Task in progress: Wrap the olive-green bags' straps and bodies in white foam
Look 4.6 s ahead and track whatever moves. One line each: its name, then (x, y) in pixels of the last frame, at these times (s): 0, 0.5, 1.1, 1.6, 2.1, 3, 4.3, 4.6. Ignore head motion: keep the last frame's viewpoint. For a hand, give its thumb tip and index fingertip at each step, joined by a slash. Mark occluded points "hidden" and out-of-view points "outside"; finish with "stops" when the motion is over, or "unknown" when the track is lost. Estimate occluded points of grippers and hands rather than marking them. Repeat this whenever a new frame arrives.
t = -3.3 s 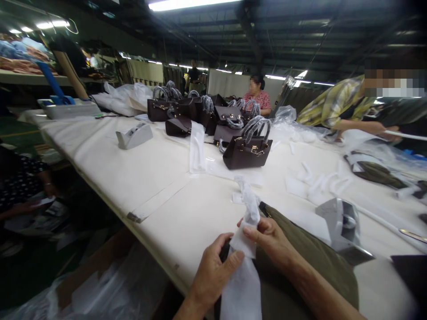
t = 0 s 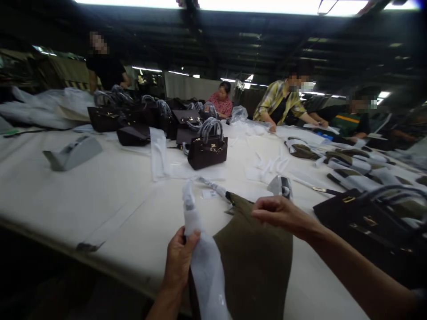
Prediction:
olive-green shoulder bag: (254, 262) (245, 262) (249, 268) (252, 265) (254, 246) (254, 268) (260, 257) (257, 257)
white foam strap wrap: (206, 262) (201, 260) (200, 264) (201, 267) (199, 259) (198, 276) (182, 298) (183, 291)
left hand: (200, 231)/(197, 230) (198, 232)/(196, 227) (193, 230)/(194, 230) (193, 236)/(193, 231) (191, 236)/(186, 224) (191, 228)/(186, 217) (178, 256)/(180, 248) (184, 255)/(188, 248)
right hand: (256, 215)/(259, 220) (199, 231)/(205, 231) (209, 228)/(198, 224) (202, 226)/(191, 218) (197, 227)/(191, 213) (195, 214)/(194, 219) (186, 265)/(182, 254) (194, 244)/(184, 253)

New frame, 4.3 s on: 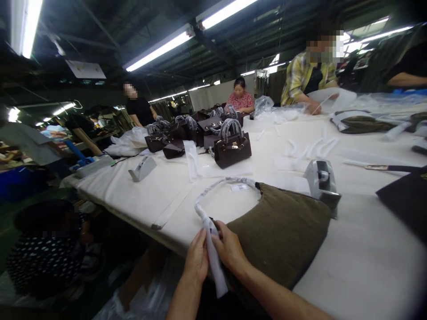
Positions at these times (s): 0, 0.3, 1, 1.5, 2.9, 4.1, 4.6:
olive-green shoulder bag: (280, 236) (280, 237) (277, 235) (267, 236) (272, 232) hidden hidden
right hand: (214, 235)/(212, 229) (219, 221)/(213, 229) (214, 228)/(212, 228) (208, 236)/(203, 228) (216, 236)/(217, 240) (342, 178)/(342, 180) unknown

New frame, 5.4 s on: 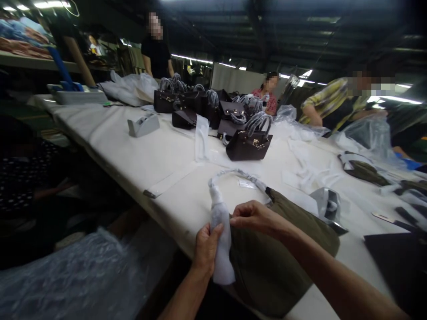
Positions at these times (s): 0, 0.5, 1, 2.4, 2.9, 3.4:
olive-green shoulder bag: (280, 258) (274, 250) (278, 252) (294, 240) (298, 234) (262, 231)
white foam strap wrap: (222, 244) (221, 245) (220, 245) (225, 241) (219, 237) (201, 211)
left hand: (224, 225)/(223, 224) (224, 228)/(223, 225) (223, 223)/(223, 222) (225, 221)/(224, 216) (217, 214)/(222, 218) (215, 195)/(211, 200)
right hand: (231, 222)/(238, 226) (224, 224)/(228, 226) (229, 226)/(226, 226) (222, 215)/(223, 225) (223, 217)/(225, 231) (276, 199)/(279, 204)

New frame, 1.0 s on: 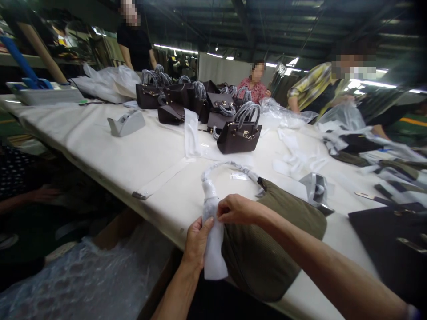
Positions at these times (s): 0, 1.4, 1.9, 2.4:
olive-green shoulder bag: (270, 242) (285, 228) (289, 222) (255, 222)
white foam strap wrap: (214, 240) (219, 236) (213, 232) (193, 208)
left hand: (216, 218)/(216, 216) (218, 216)/(217, 211) (210, 210)/(215, 212) (207, 191)/(204, 196)
right hand: (222, 220)/(220, 221) (214, 210)/(216, 220) (215, 212)/(219, 226) (268, 189)/(271, 194)

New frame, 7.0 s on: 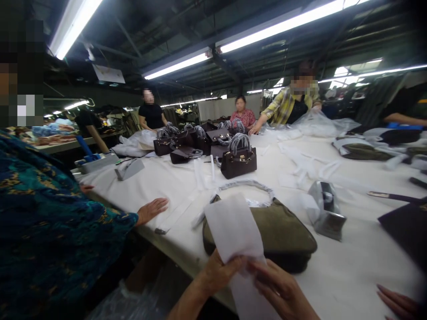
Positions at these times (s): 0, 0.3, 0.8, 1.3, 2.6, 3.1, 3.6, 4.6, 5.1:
olive-green shoulder bag: (274, 233) (274, 233) (274, 233) (274, 233) (251, 211) (257, 222) (258, 221) (255, 224) (246, 224)
white foam strap wrap: (202, 216) (202, 216) (202, 216) (202, 216) (218, 196) (216, 196) (212, 206) (206, 209) (199, 215)
long white foam sheet: (246, 271) (263, 272) (232, 170) (324, 319) hidden hidden (250, 274) (241, 186) (238, 199)
left hand: (241, 257)/(243, 252) (259, 260)/(264, 261) (239, 177)/(239, 173) (248, 276)/(253, 261) (239, 214)/(242, 212) (239, 226)/(245, 228) (239, 225)/(245, 226) (248, 238)/(258, 236) (199, 204)/(210, 204)
right hand: (261, 289)/(249, 267) (274, 288)/(263, 269) (289, 236)/(283, 235) outside/(318, 306) unknown

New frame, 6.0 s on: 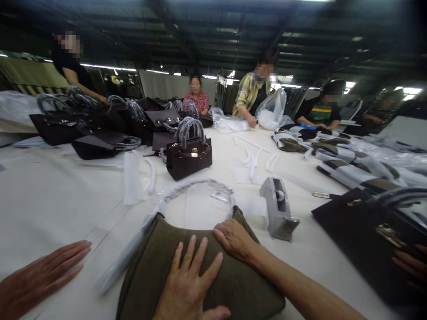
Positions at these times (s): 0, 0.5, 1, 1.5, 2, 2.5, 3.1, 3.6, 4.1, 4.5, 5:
small white foam sheet: (256, 207) (256, 207) (275, 182) (240, 178) (240, 178) (240, 178) (240, 178) (240, 178) hidden hidden hidden
white foam sheet: (132, 178) (132, 178) (132, 178) (132, 178) (132, 178) (121, 184) (105, 294) hidden outside outside outside
white foam rod: (153, 175) (153, 175) (153, 175) (153, 175) (153, 175) (128, 148) outside hidden outside hidden outside
left hand: (222, 313)/(222, 259) outside/(224, 269) outside/(222, 271) (213, 265)/(214, 252) (121, 188)/(114, 188) (124, 184)/(123, 185) (14, 312)/(66, 271) unknown
right hand: (214, 234)/(218, 241) (258, 215)/(249, 206) (277, 165)/(277, 164) (237, 199)/(236, 199) (153, 179)/(152, 173) (137, 166)/(137, 159) (90, 271)/(112, 263) outside outside outside outside

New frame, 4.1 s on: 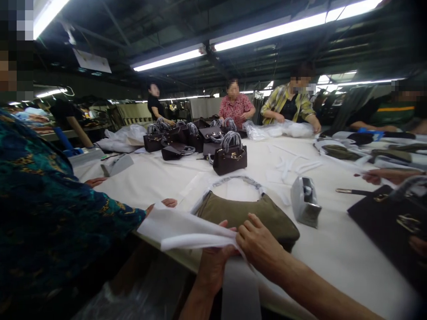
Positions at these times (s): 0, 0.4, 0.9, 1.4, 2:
white foam sheet: (200, 233) (204, 240) (233, 254) (251, 269) (250, 242)
white foam rod: (200, 241) (200, 247) (228, 253) (247, 267) (250, 243)
right hand: (241, 241)/(239, 242) (240, 250)/(241, 248) (261, 261)/(267, 265) (269, 273)/(260, 266) (264, 241)/(263, 244)

